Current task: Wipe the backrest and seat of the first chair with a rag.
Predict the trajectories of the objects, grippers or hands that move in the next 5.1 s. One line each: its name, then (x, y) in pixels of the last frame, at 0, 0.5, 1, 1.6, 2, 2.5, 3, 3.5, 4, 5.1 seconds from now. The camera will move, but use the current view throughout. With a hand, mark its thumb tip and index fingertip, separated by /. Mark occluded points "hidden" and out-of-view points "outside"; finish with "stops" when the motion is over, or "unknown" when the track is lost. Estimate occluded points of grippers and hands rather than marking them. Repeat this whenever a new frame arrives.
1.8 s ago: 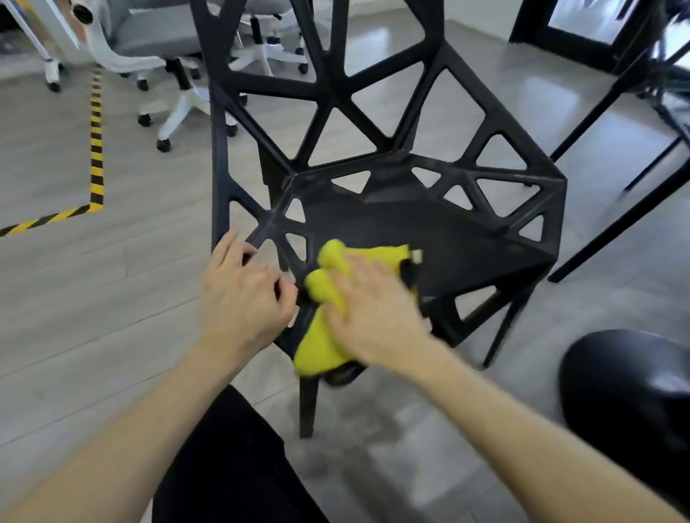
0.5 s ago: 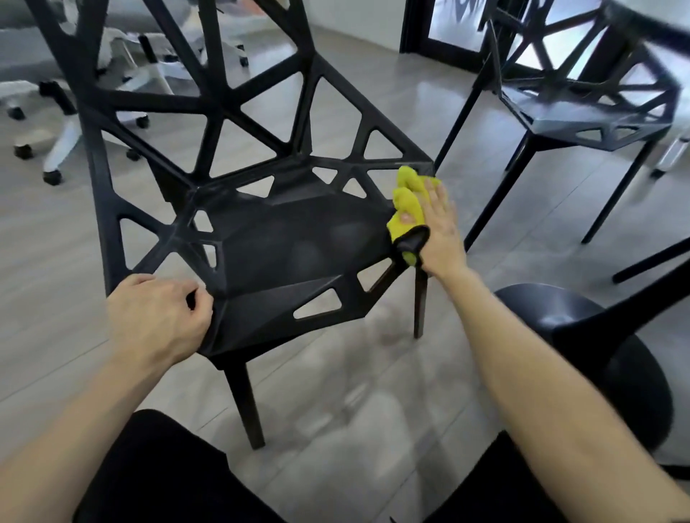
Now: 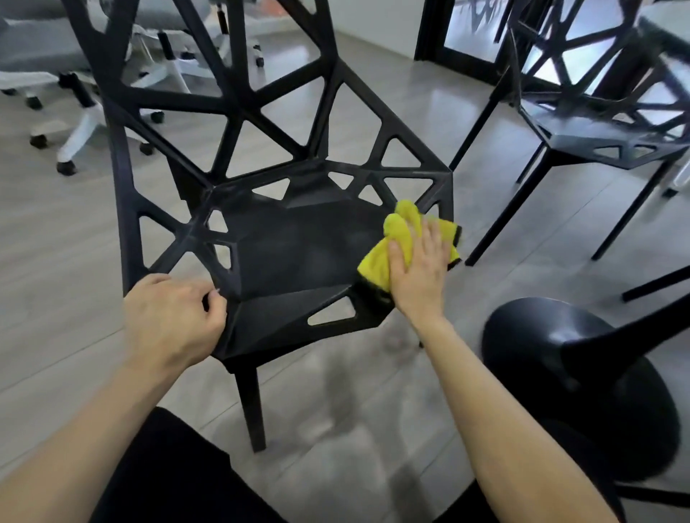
yellow cleaning rag: (404, 246) (408, 255) (367, 282) (184, 297) (233, 251) (222, 245) (187, 244) (187, 292) (220, 262) (313, 295)
black geometric lattice chair: (280, 210) (282, 209) (284, 209) (290, 201) (308, 195) (306, 192) (309, 192) (306, 193) (311, 197) (304, 179)
left hand: (206, 291)/(193, 318) (206, 289)/(195, 319) (211, 294)/(199, 323) (126, 193)/(170, 232) (143, 160)/(178, 188) (144, 156)/(179, 194) (159, 153)/(184, 170) (154, 160)/(175, 199) (161, 217)/(195, 230) (162, 225)/(185, 270)
right hand: (394, 238)/(411, 215) (397, 251)/(428, 234) (351, 283)/(371, 252) (162, 285)/(191, 256) (225, 236)/(235, 239) (208, 238)/(208, 214) (223, 262)/(168, 233) (219, 344)/(168, 331) (254, 274)/(213, 259) (292, 368)/(257, 341)

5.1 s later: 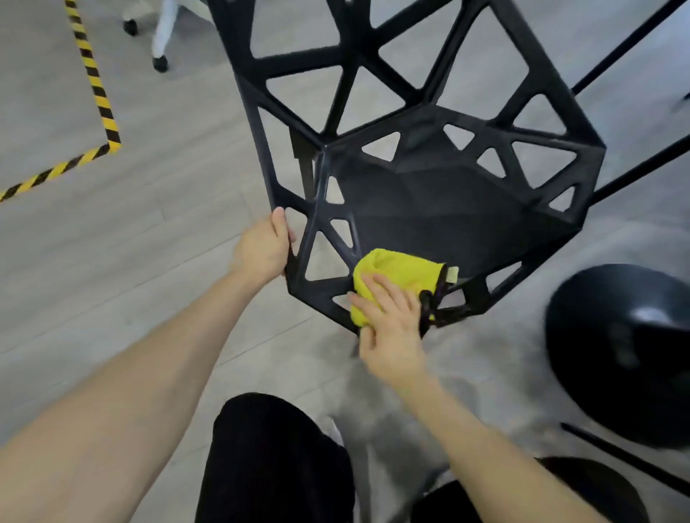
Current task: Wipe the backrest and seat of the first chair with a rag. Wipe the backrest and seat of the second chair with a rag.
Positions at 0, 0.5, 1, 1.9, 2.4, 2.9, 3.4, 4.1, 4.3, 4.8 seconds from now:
yellow cleaning rag: (397, 280) (450, 337) (466, 393) outside hidden hidden hidden hidden hidden hidden
black geometric lattice chair: (404, 167) (418, 202) (416, 194) (468, 171) (492, 191) stops
left hand: (275, 206)/(292, 243) (354, 368)/(359, 390) (203, 51)/(214, 145) (331, 74)/(327, 95) unknown
right hand: (374, 340)/(348, 311) (478, 353)/(459, 300) (498, 411)/(485, 327) outside unknown

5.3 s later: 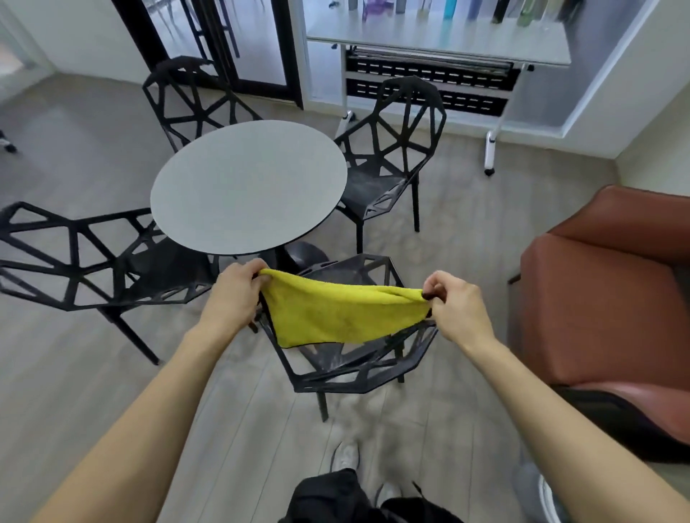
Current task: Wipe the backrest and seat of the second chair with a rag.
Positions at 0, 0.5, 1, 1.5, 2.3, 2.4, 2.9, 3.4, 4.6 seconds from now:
yellow cleaning rag: (340, 310) (329, 255) (324, 244) (318, 296) (353, 308) (368, 315) (405, 326) (397, 375) (336, 392)
black geometric lattice chair: (345, 350) (345, 350) (345, 350) (345, 350) (345, 350) (345, 350) (345, 350) (348, 332) (352, 339)
left hand: (263, 276)/(267, 280) (228, 219)/(242, 219) (226, 213)/(229, 220) (311, 253)/(300, 272) (330, 327)/(323, 307) (343, 347)/(335, 323) (330, 364)/(326, 354) (279, 381)/(303, 393) (295, 402)/(299, 401)
right hand: (439, 307)/(426, 299) (416, 231)/(422, 218) (416, 226)/(421, 225) (341, 272)/(341, 278) (357, 296)/(368, 288) (366, 303)/(376, 294) (418, 372)/(416, 362) (398, 390)/(398, 362) (340, 411)/(332, 400)

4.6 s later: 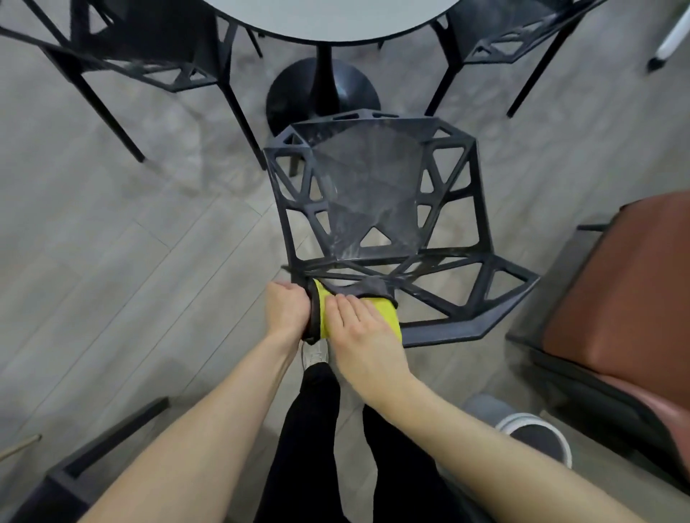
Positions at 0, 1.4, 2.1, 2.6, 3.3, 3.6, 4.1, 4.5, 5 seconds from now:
yellow cleaning rag: (350, 307) (431, 322) (493, 290) (481, 229) (473, 262) (483, 257) (499, 282) (451, 288) (432, 294)
black geometric lattice chair: (383, 232) (391, 227) (395, 227) (400, 220) (394, 228) (396, 230) (399, 229) (393, 229) (391, 235)
left hand: (292, 291)/(296, 291) (311, 340)/(308, 338) (316, 329)/(318, 328) (395, 338)/(378, 332) (399, 350)/(373, 356) (400, 351)/(375, 351) (400, 348)/(373, 352) (394, 347)/(367, 348) (402, 350)/(371, 360)
right hand: (349, 337)/(341, 313) (440, 366)/(414, 331) (517, 300)/(486, 279) (489, 232)/(465, 220) (494, 257)/(485, 265) (509, 250)/(493, 261) (538, 255)/(507, 278) (471, 287)/(445, 289) (454, 287)/(430, 305)

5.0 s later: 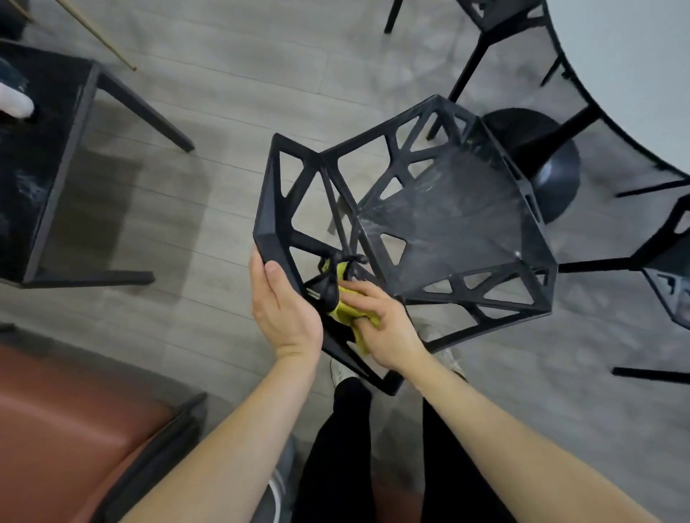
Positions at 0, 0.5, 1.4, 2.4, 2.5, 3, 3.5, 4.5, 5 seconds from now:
yellow cleaning rag: (345, 297) (305, 239) (383, 259) (301, 160) (317, 142) (300, 181) (338, 195) (358, 257) (379, 299)
black geometric lattice chair: (394, 237) (408, 225) (417, 219) (400, 215) (403, 214) (401, 213) (404, 212) (407, 220) (405, 221)
left hand: (266, 268)/(250, 248) (264, 273)/(243, 244) (272, 267)/(250, 233) (248, 183)/(274, 180) (248, 182)/(274, 176) (250, 185)/(271, 177) (251, 183)/(269, 179) (250, 182)/(272, 183) (253, 179)/(273, 183)
right hand: (362, 320)/(332, 296) (328, 270)/(300, 244) (378, 267)/(376, 261) (293, 157)/(301, 151) (309, 128)/(315, 143) (293, 176)/(301, 178) (331, 206)/(336, 196) (355, 265)/(358, 261) (381, 313)/(370, 295)

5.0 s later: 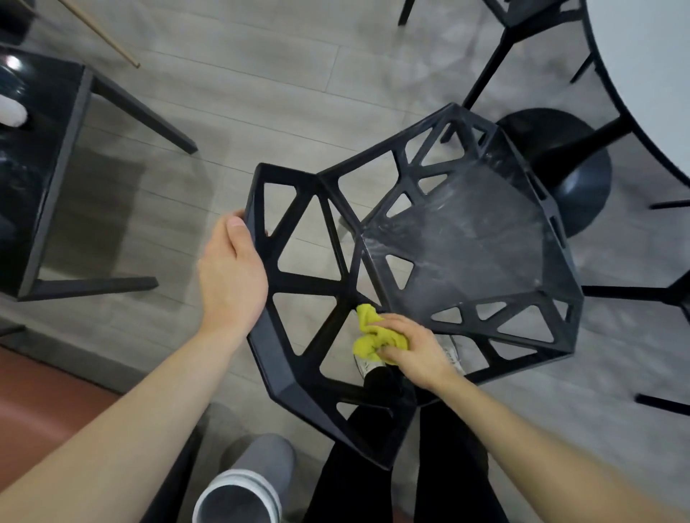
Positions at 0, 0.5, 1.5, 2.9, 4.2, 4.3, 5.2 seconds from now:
yellow cleaning rag: (376, 336) (371, 324) (400, 416) (425, 383) (433, 418) (447, 423) outside
black geometric lattice chair: (404, 264) (403, 274) (419, 293) (423, 318) (390, 327) (390, 325) (449, 446)
left hand: (227, 219)/(255, 218) (223, 212)/(242, 239) (267, 382)/(249, 356) (300, 370)/(267, 368) (404, 410)/(414, 424) (402, 408)/(405, 405) (381, 474)/(379, 455)
right hand: (378, 353)/(367, 331) (376, 328)/(369, 318) (416, 436)/(386, 409) (436, 409)/(424, 371) (444, 436)/(436, 413) (458, 434)/(452, 411) outside/(438, 517)

